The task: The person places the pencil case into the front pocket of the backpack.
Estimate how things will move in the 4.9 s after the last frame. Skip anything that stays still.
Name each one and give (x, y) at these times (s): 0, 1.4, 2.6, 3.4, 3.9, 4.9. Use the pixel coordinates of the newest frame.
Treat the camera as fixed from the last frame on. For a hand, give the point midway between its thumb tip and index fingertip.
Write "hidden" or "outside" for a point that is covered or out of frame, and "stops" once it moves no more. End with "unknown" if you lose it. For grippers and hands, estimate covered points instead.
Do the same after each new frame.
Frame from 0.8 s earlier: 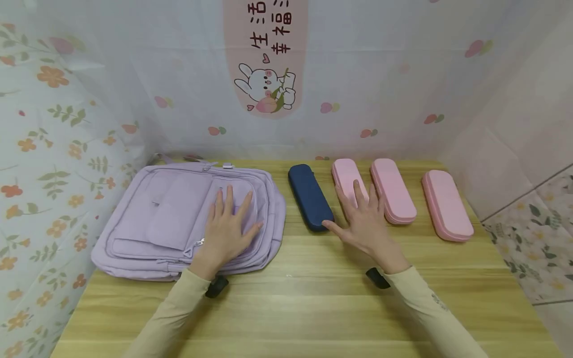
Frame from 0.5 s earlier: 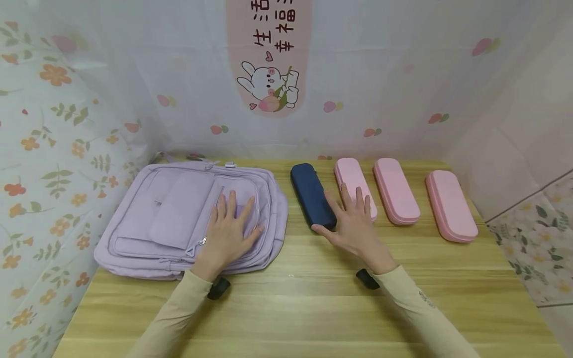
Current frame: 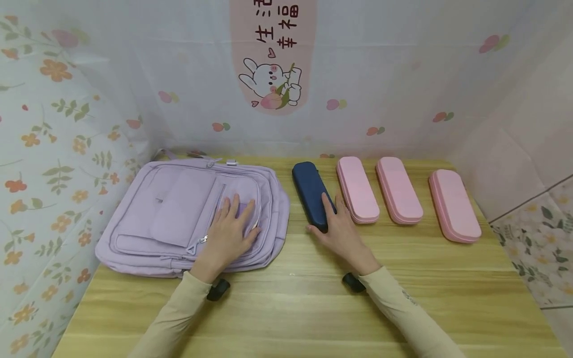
navy blue pencil case: (313, 195) (315, 191) (258, 215) (232, 226) (224, 226) (219, 226)
left hand: (258, 216) (226, 200) (195, 191) stops
right hand: (319, 211) (329, 212) (285, 228) (258, 227) (241, 227) (235, 226)

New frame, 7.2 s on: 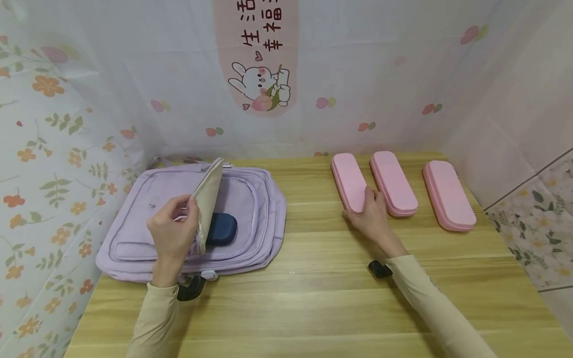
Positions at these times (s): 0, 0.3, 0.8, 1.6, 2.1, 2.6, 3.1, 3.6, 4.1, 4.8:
pink pencil case: (351, 183) (351, 183) (348, 181) (320, 179) (294, 186) (264, 197) (246, 199) (238, 195) (233, 196) (227, 197)
right hand: (360, 201) (364, 204) (365, 203) (341, 199) (316, 204) (292, 209) (273, 203) (259, 196) (251, 197) (244, 203)

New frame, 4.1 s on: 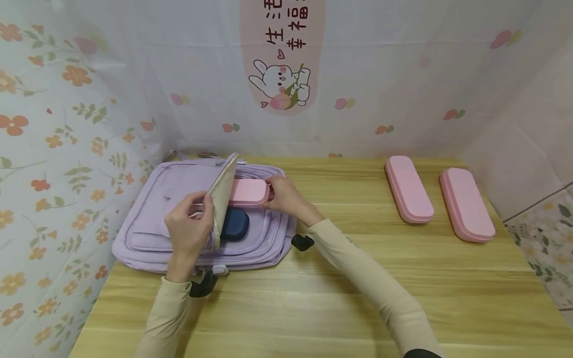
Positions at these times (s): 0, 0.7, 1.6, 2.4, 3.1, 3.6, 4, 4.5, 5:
right hand: (265, 195) (258, 200) (277, 192) (327, 190) (379, 196) (403, 198) (414, 202) (418, 204) (419, 206)

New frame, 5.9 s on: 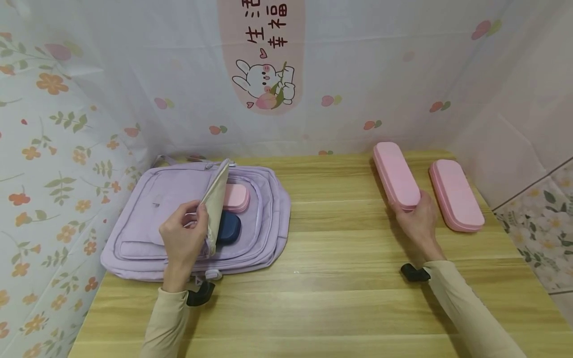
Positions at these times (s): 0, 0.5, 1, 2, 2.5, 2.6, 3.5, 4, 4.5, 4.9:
pink pencil case: (397, 176) (375, 174) (352, 175) (289, 190) (266, 214) (264, 216) (243, 216) (231, 215) (224, 215) (223, 216)
left hand: (204, 204) (204, 204) (203, 204) (201, 205) (199, 203) (198, 201) (201, 192) stops
right hand: (409, 197) (390, 196) (371, 196) (317, 206) (300, 223) (299, 223) (276, 218) (254, 218) (240, 219) (240, 220)

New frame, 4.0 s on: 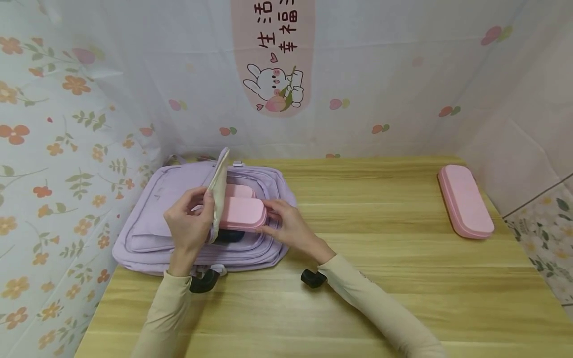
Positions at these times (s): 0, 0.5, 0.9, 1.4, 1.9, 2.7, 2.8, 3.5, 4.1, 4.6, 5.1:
left hand: (213, 190) (213, 191) (212, 191) (216, 192) (217, 195) (221, 198) stops
right hand: (260, 217) (247, 218) (247, 219) (276, 200) (311, 187) (371, 185) (379, 185) (438, 189) (474, 213) (478, 225) (473, 224)

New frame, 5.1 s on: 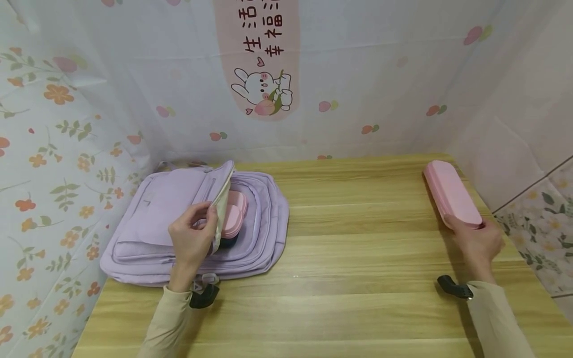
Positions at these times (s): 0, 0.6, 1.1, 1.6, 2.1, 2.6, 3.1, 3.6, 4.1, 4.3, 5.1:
pink pencil case: (453, 195) (419, 184) (372, 183) (322, 188) (278, 198) (264, 195) (254, 190) (245, 191) (241, 192) (240, 191) hidden
left hand: (215, 206) (214, 205) (214, 204) (214, 204) (213, 203) (212, 204) (211, 204) (214, 204) (215, 204) (216, 205) (245, 210)
right hand: (463, 220) (436, 207) (397, 204) (351, 205) (313, 207) (302, 199) (286, 190) (263, 193) (257, 194) (252, 195) (267, 190)

